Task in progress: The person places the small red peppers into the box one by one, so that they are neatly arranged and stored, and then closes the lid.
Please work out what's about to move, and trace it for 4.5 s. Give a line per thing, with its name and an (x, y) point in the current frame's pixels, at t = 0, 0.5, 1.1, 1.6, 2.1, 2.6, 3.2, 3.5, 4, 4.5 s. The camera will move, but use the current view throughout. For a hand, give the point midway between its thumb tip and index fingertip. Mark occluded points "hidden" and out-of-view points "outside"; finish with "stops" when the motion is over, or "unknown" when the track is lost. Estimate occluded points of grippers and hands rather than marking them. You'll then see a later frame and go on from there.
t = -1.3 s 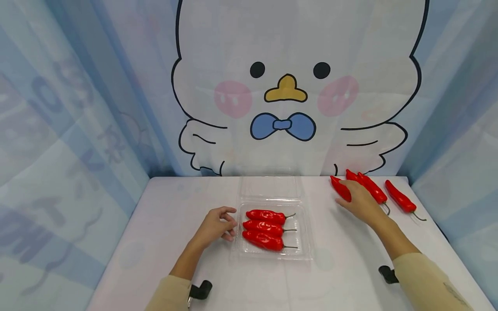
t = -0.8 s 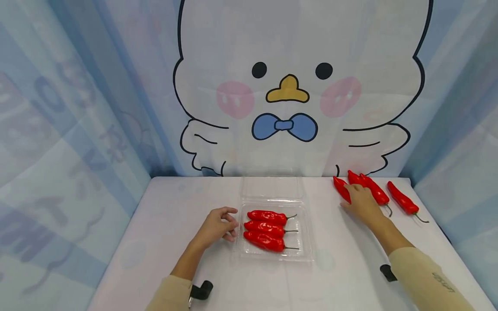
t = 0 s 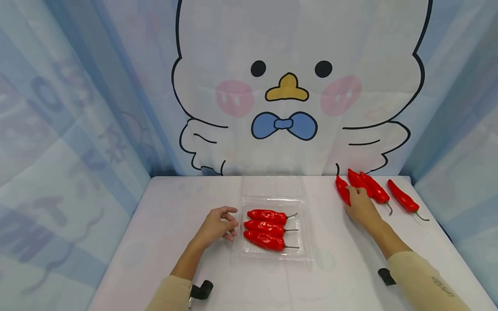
red pepper: (344, 191) (345, 192) (339, 190) (321, 196) (299, 208) (275, 227) (267, 245) (268, 246) (265, 245) (262, 246)
right hand: (346, 197) (350, 199) (343, 196) (328, 203) (307, 213) (286, 231) (278, 242) (278, 244) (272, 245) (267, 245)

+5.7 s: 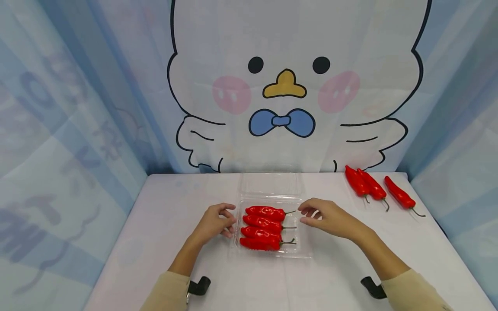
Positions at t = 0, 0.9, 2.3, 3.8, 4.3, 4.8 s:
right hand: (299, 217) (270, 243) (280, 246) (334, 186) (350, 179) (350, 185)

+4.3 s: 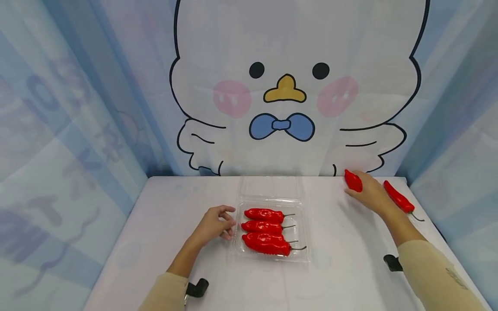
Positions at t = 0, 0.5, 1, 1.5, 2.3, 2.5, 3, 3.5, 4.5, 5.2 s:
red pepper: (354, 181) (352, 183) (351, 188) (352, 189) (353, 191) (351, 191) (337, 193) (313, 199) (271, 211) (264, 215)
right hand: (350, 183) (349, 188) (349, 193) (350, 195) (355, 196) (352, 197) (340, 197) (319, 204) (280, 213) (272, 215)

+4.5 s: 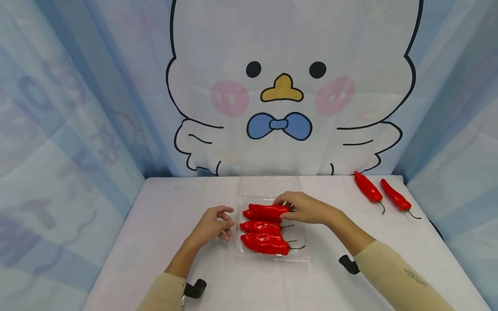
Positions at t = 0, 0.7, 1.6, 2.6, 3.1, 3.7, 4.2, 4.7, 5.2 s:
right hand: (278, 212) (270, 214) (269, 212) (308, 193) (341, 185) (363, 188) (366, 194) (369, 195) (372, 195)

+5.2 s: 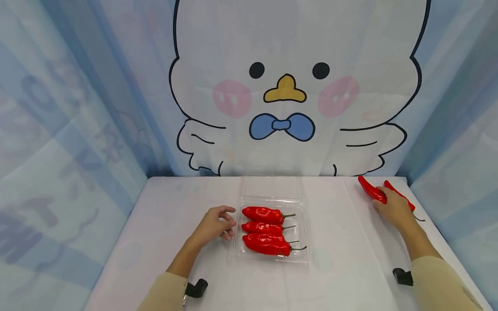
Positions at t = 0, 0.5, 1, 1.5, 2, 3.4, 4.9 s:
red pepper: (372, 191) (361, 193) (340, 193) (318, 194) (295, 199) (263, 225) (262, 226)
right hand: (375, 197) (365, 198) (344, 196) (324, 196) (303, 200) (272, 223) (268, 223)

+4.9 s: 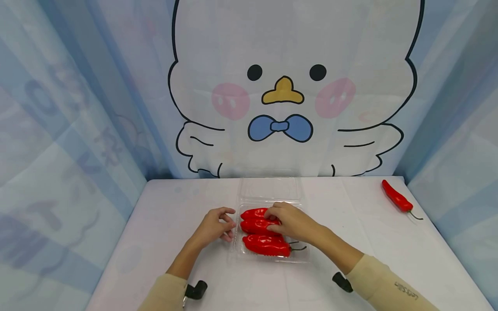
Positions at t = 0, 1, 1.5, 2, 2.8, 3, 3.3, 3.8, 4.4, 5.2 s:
red pepper: (398, 198) (398, 198) (398, 198) (398, 198) (395, 197) (394, 196) (393, 197) (384, 197) (353, 200) (303, 210)
right hand: (267, 224) (313, 197) (354, 187) (390, 187) (398, 202) (398, 203) (396, 202) (387, 201) (357, 202) (312, 212)

